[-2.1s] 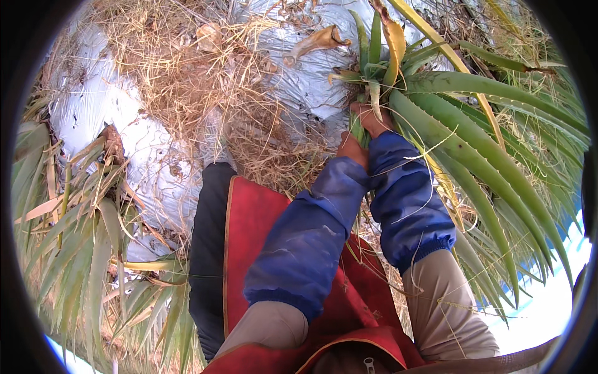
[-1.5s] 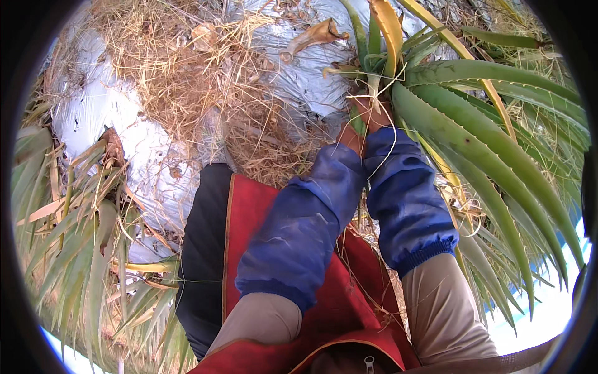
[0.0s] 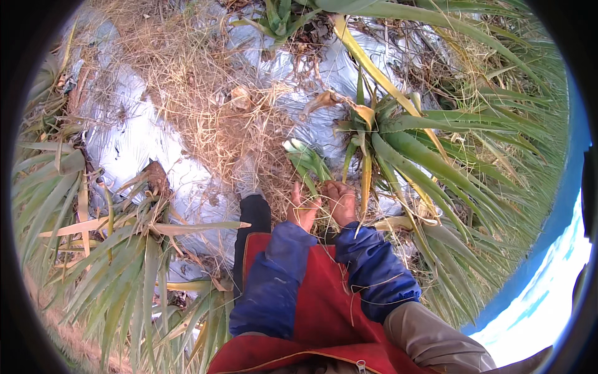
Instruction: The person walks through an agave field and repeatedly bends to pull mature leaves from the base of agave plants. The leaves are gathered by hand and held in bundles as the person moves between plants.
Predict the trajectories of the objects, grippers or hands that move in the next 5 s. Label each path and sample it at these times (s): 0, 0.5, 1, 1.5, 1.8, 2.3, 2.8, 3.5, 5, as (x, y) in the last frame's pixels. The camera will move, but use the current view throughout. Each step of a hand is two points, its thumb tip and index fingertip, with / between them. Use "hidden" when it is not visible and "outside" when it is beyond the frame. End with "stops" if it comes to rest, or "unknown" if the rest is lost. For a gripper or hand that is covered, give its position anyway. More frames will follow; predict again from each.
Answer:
small agave offshoot with long green leaves: hidden hidden (348, 128) (348, 128) (348, 128) (348, 128) (349, 128) (333, 139) (296, 164)
left hand: (319, 199)/(295, 180) (292, 185)/(287, 179) (283, 178)/(282, 174) (273, 176)/(269, 173) (282, 172)/(279, 169) (274, 136)/(274, 139) (348, 143)/(342, 128) (331, 157)/(330, 154) (266, 150)/(284, 143)
right hand: (326, 185)/(327, 181) (339, 153)/(335, 156) (368, 129)/(367, 125) (369, 110)/(365, 113) (383, 100)/(372, 103) (347, 107)/(351, 109) (352, 133)/(348, 124) (347, 109)/(345, 114) (302, 201)/(311, 154)

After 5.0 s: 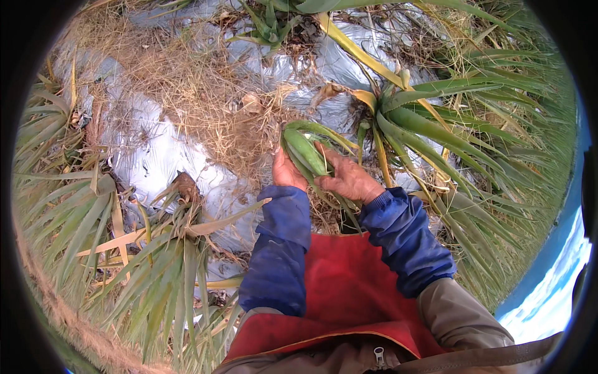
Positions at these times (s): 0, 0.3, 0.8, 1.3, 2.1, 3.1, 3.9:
small agave offshoot with long green leaves: (306, 151) (316, 141) (278, 152) (192, 145) (195, 166) (229, 133) (233, 144)
left hand: (281, 144)/(296, 136) (267, 141)/(296, 129) (247, 132)/(253, 123) (168, 140)/(175, 137) (176, 155)/(185, 154) (218, 117)/(223, 120) (223, 126)/(228, 130)
right hand: (318, 183)/(321, 141) (334, 151)/(320, 147) (380, 163)/(358, 170) (362, 131)/(363, 131) (344, 52)/(342, 56) (278, 48)/(289, 55) (296, 47)/(300, 42)

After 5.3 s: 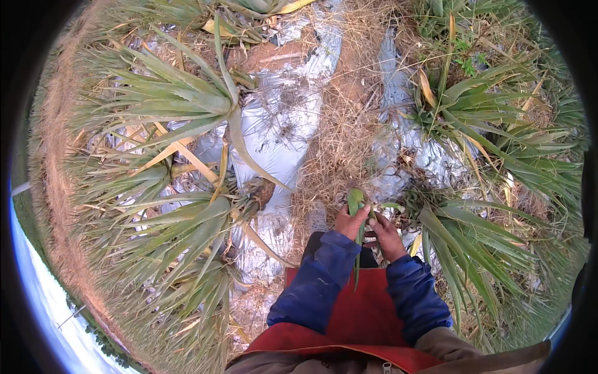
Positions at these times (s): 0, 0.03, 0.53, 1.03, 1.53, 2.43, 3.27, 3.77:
small agave offshoot with long green leaves: (358, 208) (355, 206) (345, 177) (350, 120) (326, 88) (294, 72) stops
left hand: (363, 209)/(359, 206) (362, 206)/(358, 205) (334, 182)/(335, 177) (311, 243)/(308, 245) (299, 256)/(293, 257) (338, 214)/(337, 212) (416, 99)/(415, 88) (412, 130)/(412, 123)
right hand: (370, 222)/(369, 216) (365, 224)/(368, 215) (345, 197)/(349, 194) (344, 134)/(350, 129) (318, 93)/(322, 87) (416, 171)/(418, 171) (421, 131)/(422, 129) (413, 136)/(416, 132)

